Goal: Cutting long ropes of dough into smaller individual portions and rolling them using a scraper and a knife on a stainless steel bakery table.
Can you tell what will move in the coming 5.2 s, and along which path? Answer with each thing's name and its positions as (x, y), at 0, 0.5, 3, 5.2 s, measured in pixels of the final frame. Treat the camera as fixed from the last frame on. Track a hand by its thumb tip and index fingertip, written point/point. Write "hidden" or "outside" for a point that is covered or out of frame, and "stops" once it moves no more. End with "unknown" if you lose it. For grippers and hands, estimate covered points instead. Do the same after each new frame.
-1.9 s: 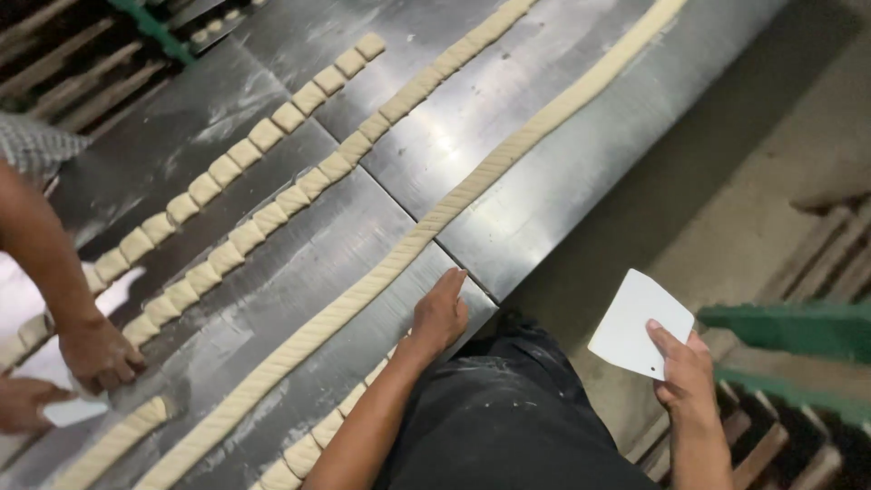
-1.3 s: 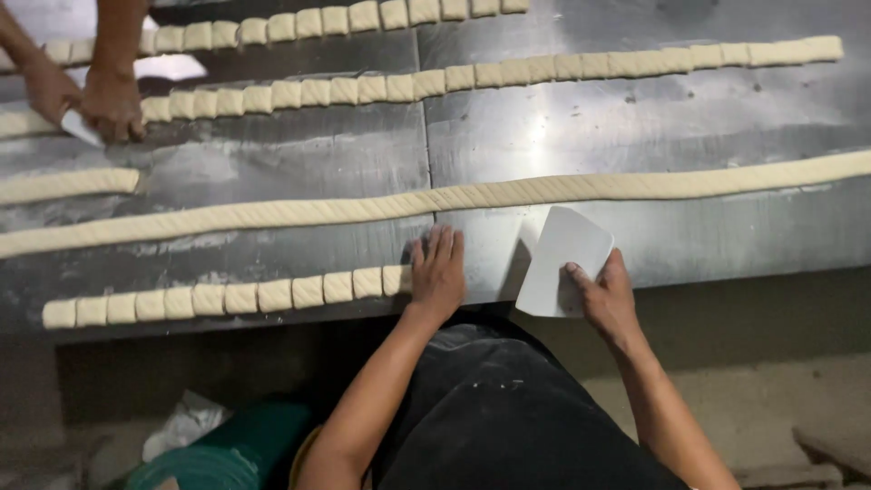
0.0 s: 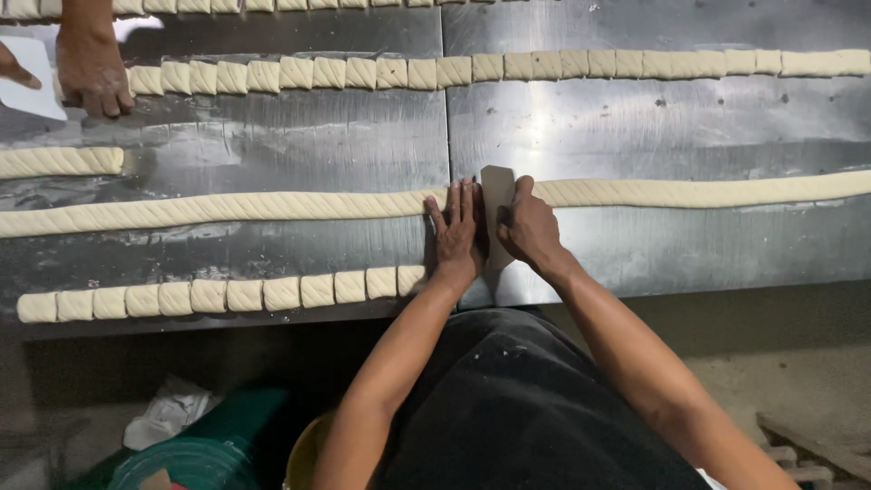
white plastic dough scraper: (497, 215) (520, 222) (862, 417) hidden
left hand: (482, 229)/(474, 182) (458, 229)/(474, 185) outside (723, 405)/(701, 406)
right hand: (502, 212)/(521, 193) (521, 233)/(546, 212) outside unknown

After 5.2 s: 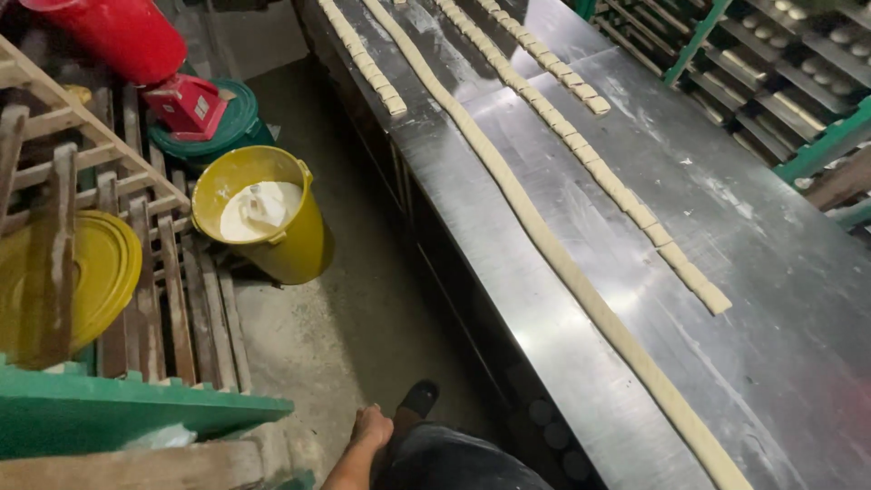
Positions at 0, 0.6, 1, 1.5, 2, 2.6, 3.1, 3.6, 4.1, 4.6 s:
left hand: (384, 420)/(375, 410) (376, 397)/(372, 389) (402, 395)/(396, 381) (431, 418)/(426, 405) outside outside outside outside outside outside

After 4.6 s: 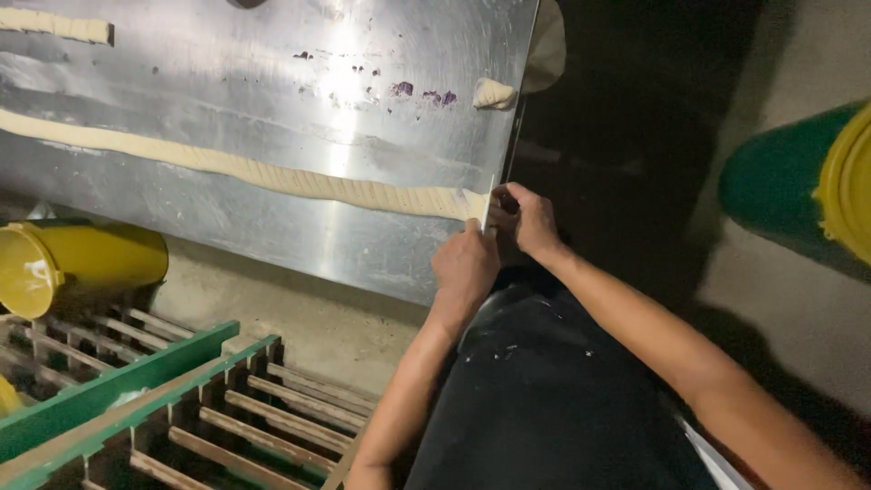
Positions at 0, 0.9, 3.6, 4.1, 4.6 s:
white plastic dough scraper: (489, 206) (489, 212) (543, 410) (631, 457) (606, 444)
left hand: (485, 233)/(477, 238) (484, 257)/(478, 259) (549, 421)/(533, 398) (635, 472)/(613, 449) (602, 462)/(594, 444)

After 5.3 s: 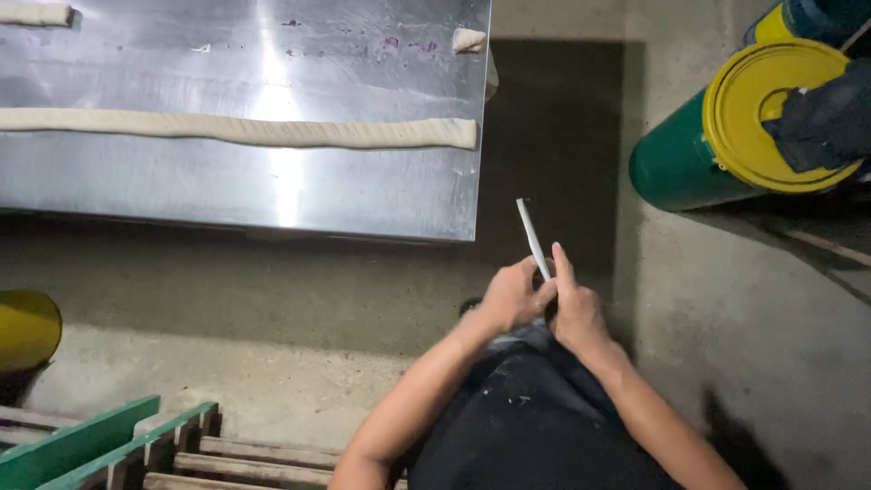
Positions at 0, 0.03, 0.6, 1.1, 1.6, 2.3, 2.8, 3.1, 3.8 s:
white plastic dough scraper: (533, 241) (535, 239) (602, 172) (536, 123) (496, 112) (428, 124) (417, 118) (447, 116) (447, 111)
left hand: (550, 280)/(541, 268) (548, 277)/(539, 264) (470, 157)/(470, 118) (471, 149)/(469, 114) (436, 153)/(438, 117) (419, 177)/(416, 144) (421, 140)/(415, 142) (449, 143)/(441, 150) (445, 150)/(440, 136)
right hand: (547, 300)/(559, 245) (550, 293)/(560, 241) (598, 189)/(604, 172) (538, 134)/(553, 114) (501, 114)/(520, 95) (430, 140)/(447, 127) (473, 115)/(470, 103) (473, 112)/(463, 104) (465, 120)/(457, 109)

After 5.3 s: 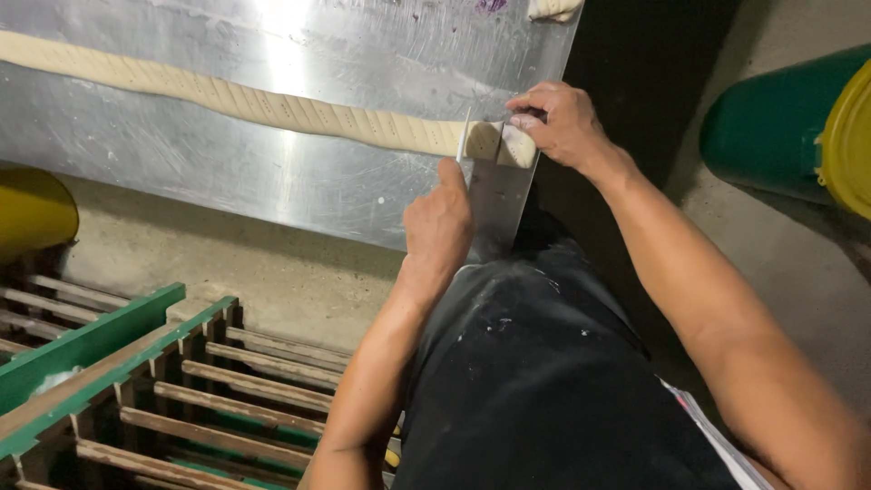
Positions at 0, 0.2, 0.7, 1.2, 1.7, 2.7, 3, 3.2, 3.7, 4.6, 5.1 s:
white plastic dough scraper: (464, 136) (463, 139) (462, 137) (471, 116) (408, 156) (416, 120) (427, 114) (419, 168) (376, 143) (376, 126) (386, 125)
left hand: (455, 192)/(447, 181) (454, 190)/(447, 179) (453, 192)/(446, 177) (464, 176)/(458, 161) (410, 196)/(399, 190) (409, 169)/(403, 156) (421, 164)/(417, 152) (408, 211)/(403, 202) (371, 187)/(362, 174) (368, 175)/(363, 164) (379, 170)/(372, 152)
right hand: (515, 122)/(511, 106) (499, 125)/(497, 108) (487, 131)/(477, 114) (480, 131)/(480, 117) (474, 121)/(475, 104) (446, 131)/(438, 115) (445, 128)/(447, 116) (433, 129)/(438, 119) (451, 91)/(451, 78) (408, 125)/(400, 111) (413, 126)/(406, 112)

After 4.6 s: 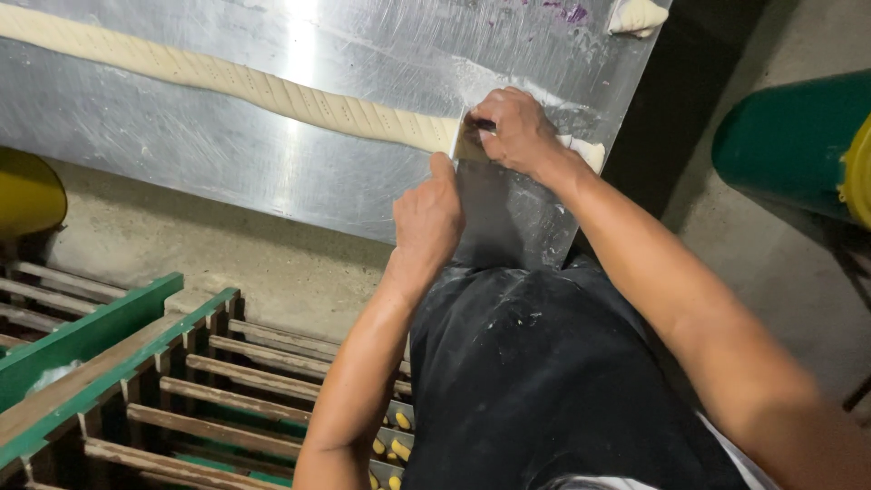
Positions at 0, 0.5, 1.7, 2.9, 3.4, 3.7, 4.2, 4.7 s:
white plastic dough scraper: (457, 139) (463, 136) (413, 151) (422, 125) (421, 149) (378, 157) (366, 137) (376, 137)
left hand: (445, 188)/(440, 177) (452, 182)/(446, 163) (401, 195)/(397, 191) (410, 180)/(407, 168) (415, 201)/(406, 179) (373, 204)/(363, 198) (367, 175)/(354, 170) (369, 179)/(362, 169)
right hand: (480, 136)/(473, 121) (486, 137)/(480, 123) (453, 122)/(453, 106) (449, 133)/(441, 114) (437, 122)/(434, 109) (436, 112)/(436, 101) (410, 111)/(408, 94) (402, 122)/(395, 109)

